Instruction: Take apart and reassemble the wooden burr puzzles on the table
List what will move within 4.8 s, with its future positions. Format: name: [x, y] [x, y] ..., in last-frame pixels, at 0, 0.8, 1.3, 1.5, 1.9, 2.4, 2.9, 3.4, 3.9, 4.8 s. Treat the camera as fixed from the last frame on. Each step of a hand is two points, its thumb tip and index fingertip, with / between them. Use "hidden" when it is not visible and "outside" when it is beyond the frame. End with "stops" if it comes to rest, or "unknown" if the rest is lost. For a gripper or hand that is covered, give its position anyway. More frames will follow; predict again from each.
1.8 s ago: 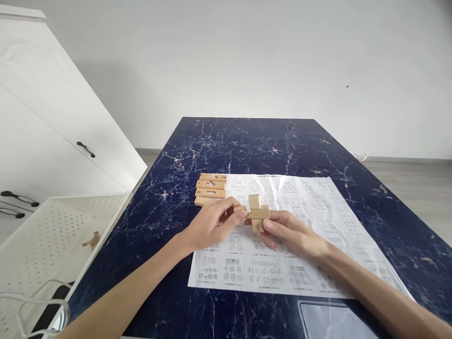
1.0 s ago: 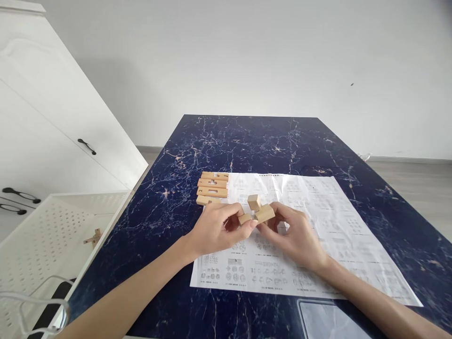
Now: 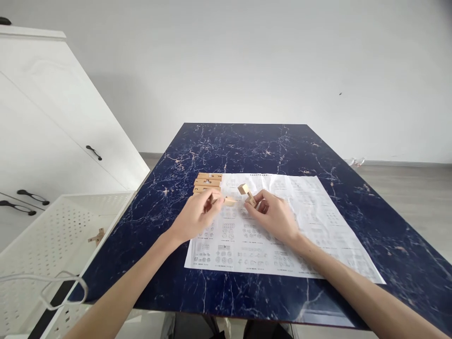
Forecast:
notched square wooden bar: [224, 201] [203, 200] stops
notched square wooden bar: [249, 195] [235, 201] [229, 214] [209, 211] [201, 210] stops
left hand: [222, 201]/[216, 211] [201, 199]/[191, 197] [235, 218]/[234, 210] [217, 215]/[213, 205] [207, 216]/[204, 212] [203, 211]/[202, 209] [197, 210]/[193, 209] [185, 224]/[178, 237] [185, 208]/[179, 210] [204, 182]/[202, 171]
right hand: [246, 206]/[254, 210] [244, 215]/[250, 216] [238, 224]/[243, 221] [242, 218]/[239, 206] [244, 217]/[239, 211] [244, 217]/[238, 213] [243, 218]/[238, 215] [242, 219]/[236, 219] stops

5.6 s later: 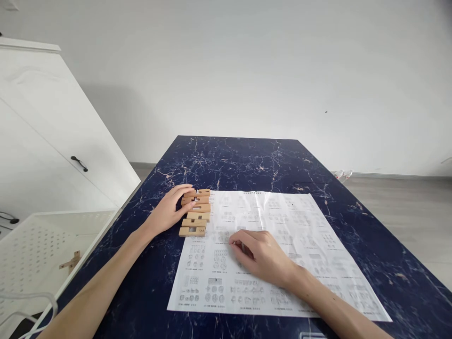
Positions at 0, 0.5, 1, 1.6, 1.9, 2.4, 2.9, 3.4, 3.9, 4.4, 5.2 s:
flat slotted wooden piece marked 1: [198, 192] [195, 191] [194, 197] [192, 196] [191, 194] [191, 193] [188, 192] [189, 194] [192, 198] [192, 200] [187, 198]
left hand: [195, 202]/[195, 191] [194, 202]/[192, 189] [193, 204]/[195, 194] [196, 202]/[192, 197] [196, 200]/[189, 203] [197, 201]/[188, 205] [193, 201]/[182, 205] [200, 202]/[185, 205] [201, 207]/[181, 210] [200, 207]/[184, 211] [195, 206]/[179, 211]

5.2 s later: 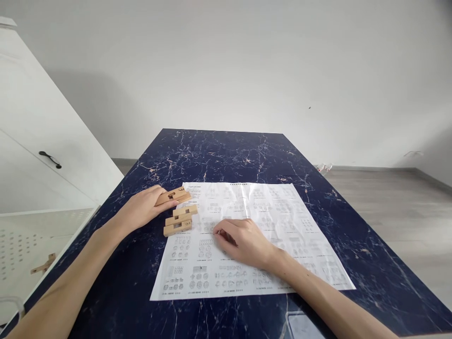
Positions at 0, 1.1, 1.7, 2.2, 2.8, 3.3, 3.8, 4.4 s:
flat slotted wooden piece marked 1: [172, 193] [174, 195] [176, 189] [221, 199] [236, 221] [233, 216] [229, 207] [227, 208]
flat slotted wooden piece marked 2: [175, 197] [176, 198] [178, 194] [231, 200] [259, 196] [254, 197] [244, 189] [234, 190]
flat slotted wooden piece marked 3: [179, 200] [177, 202] [177, 200] [225, 217] [234, 228] stops
left hand: [179, 200]/[163, 206] [180, 202]/[162, 207] [183, 197]/[165, 203] [230, 210]/[217, 218] [243, 230]/[232, 226] [233, 220]/[229, 226] [234, 214]/[236, 218] [236, 217]/[240, 216]
right hand: [219, 234]/[215, 239] [220, 235]/[215, 240] [221, 235]/[216, 239] [234, 205]/[228, 214] [262, 181]/[266, 199] [258, 183]/[260, 200] [250, 190]/[249, 196] [244, 196]/[236, 194]

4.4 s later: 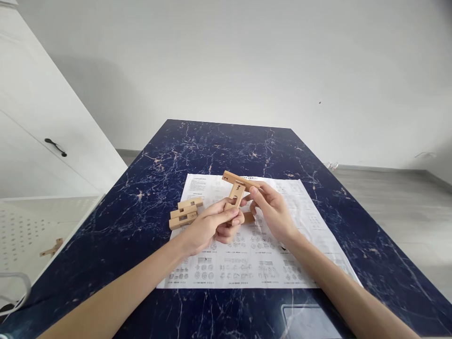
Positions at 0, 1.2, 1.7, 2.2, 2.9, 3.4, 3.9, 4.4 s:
flat slotted wooden piece marked 1: [234, 200] [232, 200] [231, 201] [235, 199] [234, 192] stops
flat slotted wooden piece marked 2: [241, 182] [241, 184] [238, 189] [244, 183] [235, 192] [232, 198] stops
left hand: [243, 210]/[246, 209] [236, 207]/[246, 209] [236, 206]/[246, 208] [236, 202]/[246, 206] [234, 201]/[228, 214] [236, 202]/[234, 218] stops
right hand: [251, 188]/[242, 186] [250, 194]/[242, 187] [248, 199]/[240, 188] [255, 193]/[248, 183] [246, 202]/[237, 193] [246, 210]/[236, 200] stops

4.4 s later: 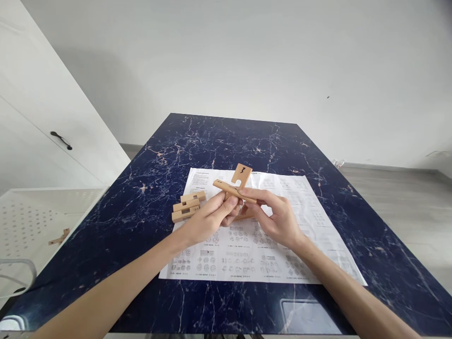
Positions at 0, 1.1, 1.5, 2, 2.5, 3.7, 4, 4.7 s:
flat slotted wooden piece marked 1: [238, 183] [236, 182] [246, 193] [261, 215] [255, 215] [255, 223] stops
flat slotted wooden piece marked 2: [234, 192] [233, 188] [242, 197] [253, 216] [250, 213] [244, 219] stops
flat slotted wooden piece marked 3: [243, 213] [238, 213] [251, 186] [274, 179] [274, 175] [259, 214] [259, 215] [254, 218]
left hand: [240, 197]/[238, 212] [237, 195]/[228, 210] [245, 205]/[236, 219] [251, 222]/[249, 229] [243, 215]/[241, 216] stops
right hand: [249, 203]/[239, 194] [235, 215]/[233, 213] [251, 189]/[248, 190] [275, 171]/[267, 183] [277, 170]/[261, 173] [256, 192]/[258, 203] [254, 193]/[255, 203] [251, 193]/[251, 206]

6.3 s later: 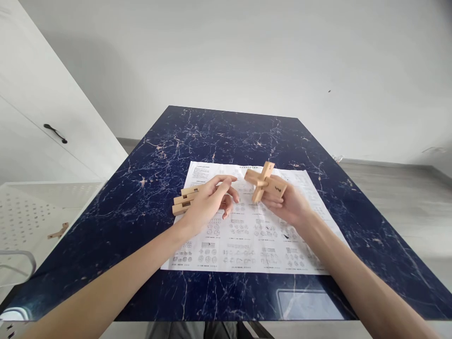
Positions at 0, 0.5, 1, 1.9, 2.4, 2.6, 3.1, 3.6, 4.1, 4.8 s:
flat slotted wooden piece marked 1: [266, 184] [301, 167] [301, 168] stops
flat slotted wooden piece marked 2: [263, 183] [300, 165] [300, 167] [298, 170] stops
flat slotted wooden piece marked 3: [261, 186] [299, 170] [298, 171] [296, 174] stops
notched square wooden bar: [193, 191] [193, 191] [193, 191] [219, 209] [238, 222] [234, 217] [239, 207] [243, 199] [243, 192] [252, 188]
notched square wooden bar: [186, 199] [186, 199] [186, 199] hidden hidden [224, 216] [229, 202] [228, 200] [226, 195] [229, 196]
notched square wooden bar: [184, 207] [184, 207] [184, 207] hidden hidden [218, 221] [219, 208] [219, 206] stops
left hand: [234, 181]/[239, 187] [244, 196]/[246, 203] [238, 198]/[242, 200] [221, 190]/[205, 187] [249, 241]/[243, 221] [239, 240]/[241, 203] [240, 221]/[234, 189] [238, 216]/[231, 188] [236, 205]/[229, 187] [238, 208]/[233, 187]
right hand: [265, 175]/[267, 187] [309, 159]/[313, 166] unknown

